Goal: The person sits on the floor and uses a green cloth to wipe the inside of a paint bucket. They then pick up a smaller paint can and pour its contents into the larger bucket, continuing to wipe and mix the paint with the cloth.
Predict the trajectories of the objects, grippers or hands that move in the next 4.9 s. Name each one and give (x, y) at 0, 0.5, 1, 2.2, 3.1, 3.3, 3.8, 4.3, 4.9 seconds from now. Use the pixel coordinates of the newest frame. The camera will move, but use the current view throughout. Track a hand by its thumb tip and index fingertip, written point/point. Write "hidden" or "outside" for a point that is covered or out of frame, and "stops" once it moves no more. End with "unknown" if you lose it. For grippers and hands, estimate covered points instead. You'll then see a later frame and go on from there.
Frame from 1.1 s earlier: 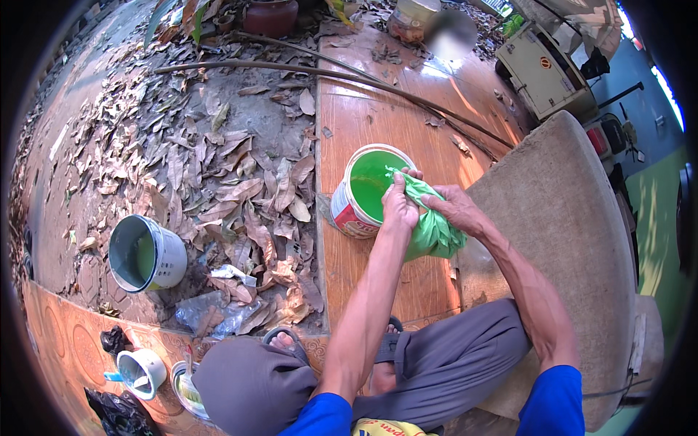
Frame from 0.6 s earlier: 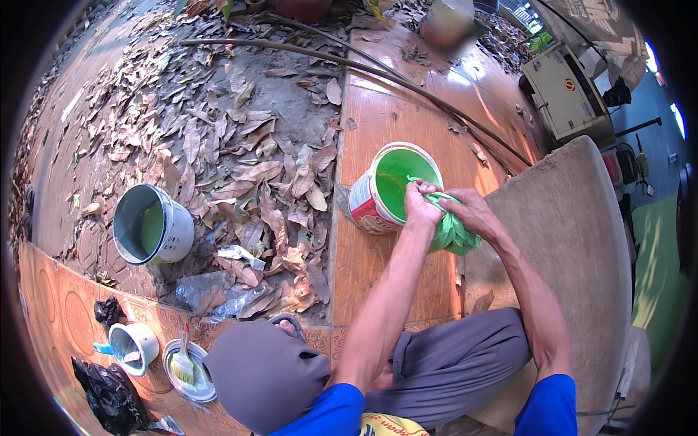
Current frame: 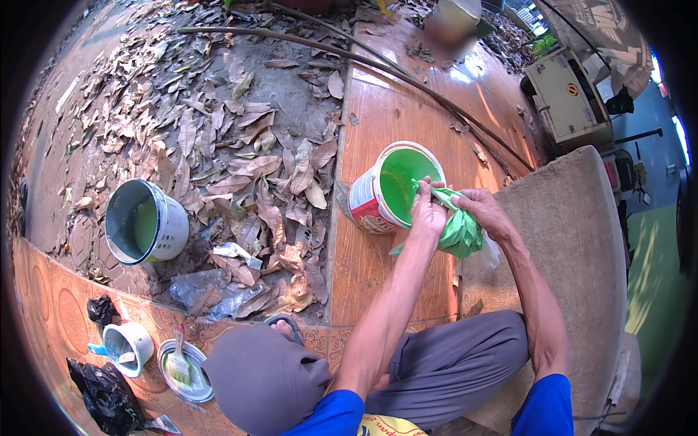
crumpled green cloth-like bag: (459, 228) (458, 226) (453, 228) (446, 216) (448, 223) (447, 221) (446, 222) stops
left hand: (420, 181)/(426, 178) (413, 182)/(419, 183) (412, 179)/(424, 176) (441, 182)/(439, 179) (454, 196)/(450, 186) (450, 196)/(445, 186) (446, 191)/(442, 185) (454, 206)/(457, 189) (448, 208)/(448, 191)
right hand: (454, 199)/(446, 201) (449, 200)/(443, 200) (448, 203)/(442, 203) (459, 223)/(458, 219) (464, 192)/(459, 192) (463, 190)/(463, 188) (461, 195)/(463, 188) (459, 186)/(450, 197) (463, 204)/(462, 198)

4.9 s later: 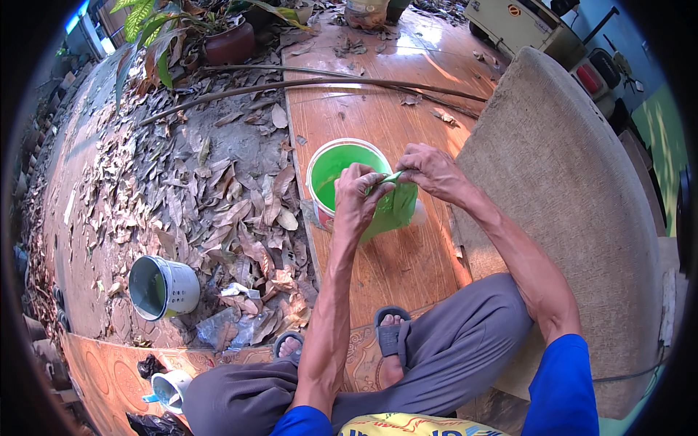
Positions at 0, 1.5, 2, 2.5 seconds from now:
crumpled green cloth-like bag: (395, 205) (382, 154) (388, 181) (339, 105)
left hand: (388, 186)/(381, 170) (391, 104)/(393, 90) (391, 115)/(395, 102) (324, 26)/(348, 18)
right hand: (402, 177)/(400, 171) (386, 113)/(369, 108) (397, 129)/(368, 118) (358, 141)/(331, 147)

